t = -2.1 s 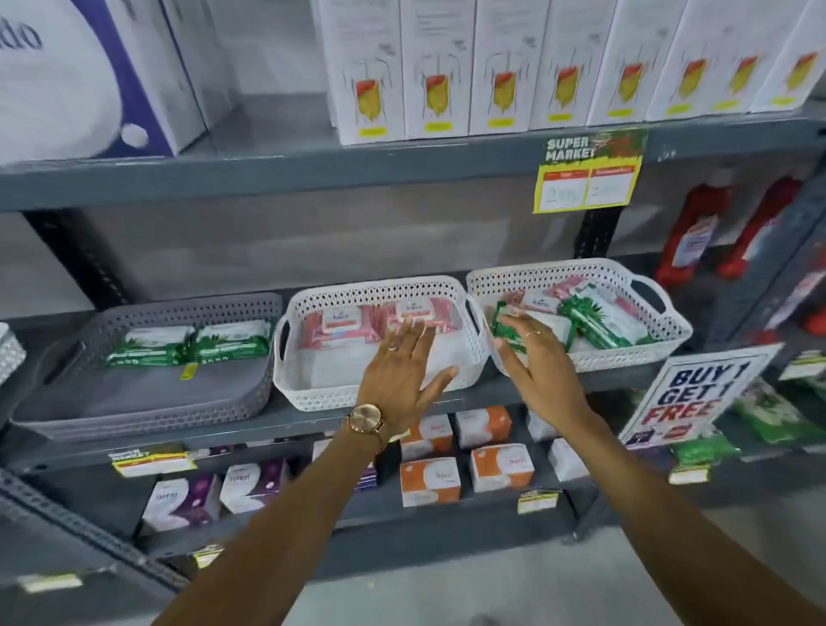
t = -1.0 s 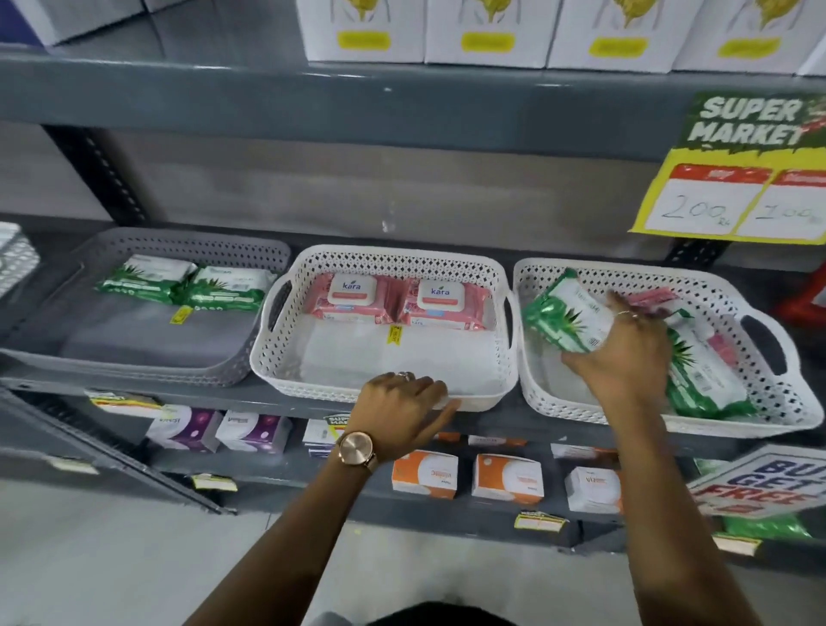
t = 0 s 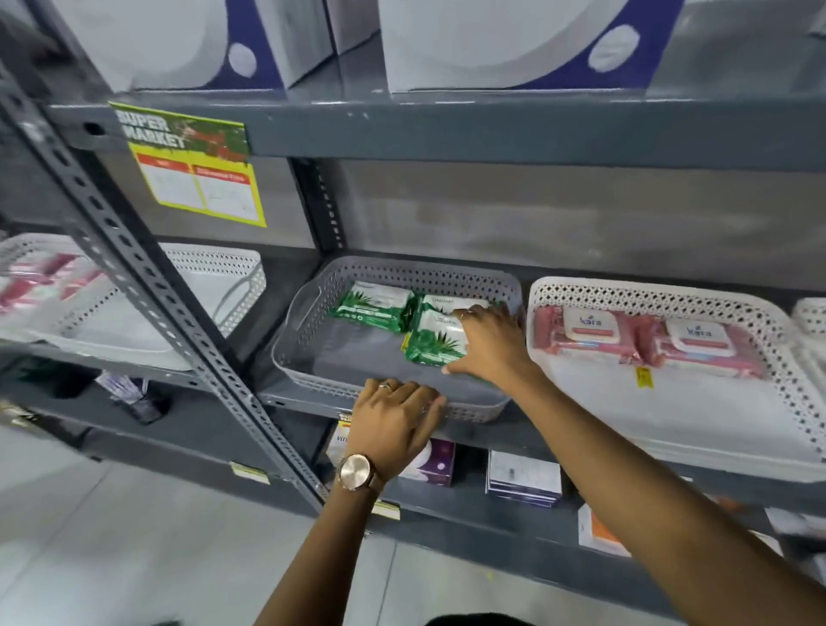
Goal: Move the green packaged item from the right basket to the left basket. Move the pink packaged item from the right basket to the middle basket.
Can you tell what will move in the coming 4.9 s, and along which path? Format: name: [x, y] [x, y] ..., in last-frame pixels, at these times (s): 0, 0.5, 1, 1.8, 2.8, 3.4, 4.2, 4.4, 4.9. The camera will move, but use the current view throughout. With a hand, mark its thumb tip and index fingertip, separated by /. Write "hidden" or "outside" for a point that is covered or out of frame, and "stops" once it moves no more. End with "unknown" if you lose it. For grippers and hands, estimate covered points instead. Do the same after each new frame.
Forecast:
green wet wipes pack: outside outside outside outside [353, 345] [338, 345] stops
pink Kara wipes pack: outside outside outside outside outside outside outside outside [724, 375]
left hand: [437, 393]/[429, 403] [625, 396]/[608, 388] outside/[821, 465] [664, 410]/[633, 400] [411, 376]/[401, 382] [734, 432]/[702, 424] outside/[815, 451] [824, 476]/[746, 451] [795, 469]/[718, 448]
right hand: [439, 374]/[458, 318] [650, 318]/[660, 288] outside outside [364, 323]/[379, 283] [681, 300]/[677, 280] outside outside [711, 404]/[743, 334]

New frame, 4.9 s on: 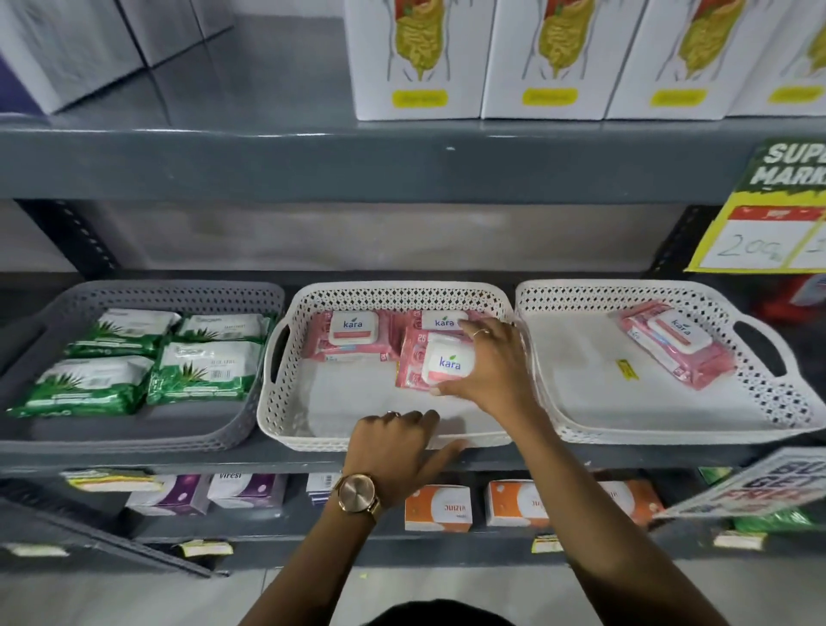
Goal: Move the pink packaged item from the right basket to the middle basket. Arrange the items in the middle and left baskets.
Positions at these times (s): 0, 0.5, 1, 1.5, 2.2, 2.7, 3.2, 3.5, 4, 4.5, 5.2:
green wet wipes pack: [206, 370] [206, 370] [206, 370] [206, 370] [206, 370] [206, 370] [206, 370] [206, 370] [206, 370] [210, 389] [226, 387]
green wet wipes pack: [85, 386] [85, 386] [85, 386] [85, 386] [85, 386] [85, 386] [85, 386] [85, 386] [85, 386] [105, 383] [104, 388]
pink Kara wipes pack: [443, 361] [448, 380] [448, 380] [448, 380] [436, 377] [446, 389] [447, 389] [450, 391] [457, 387] stops
pink Kara wipes pack: [676, 342] [676, 342] [664, 341] [421, 308] [322, 387] [339, 391] [354, 390] [355, 391] [344, 389] stops
left hand: [464, 441]/[428, 431] [509, 432]/[468, 422] [523, 433]/[486, 419] [431, 438]/[397, 439] [361, 389]/[364, 358] [365, 401]/[379, 377] [386, 341]/[371, 304] [385, 344]/[371, 309] [286, 319]/[286, 271] [119, 390]/[114, 347] [126, 343]/[131, 308]
right hand: [430, 390]/[461, 322] [595, 333]/[624, 321] [629, 352]/[666, 329] [399, 343]/[415, 283] [407, 382]/[416, 343] [438, 404]/[433, 366] [416, 340]/[433, 305] [419, 345]/[433, 308] [328, 329]/[335, 299] [178, 417]/[176, 370] [164, 346]/[195, 313]

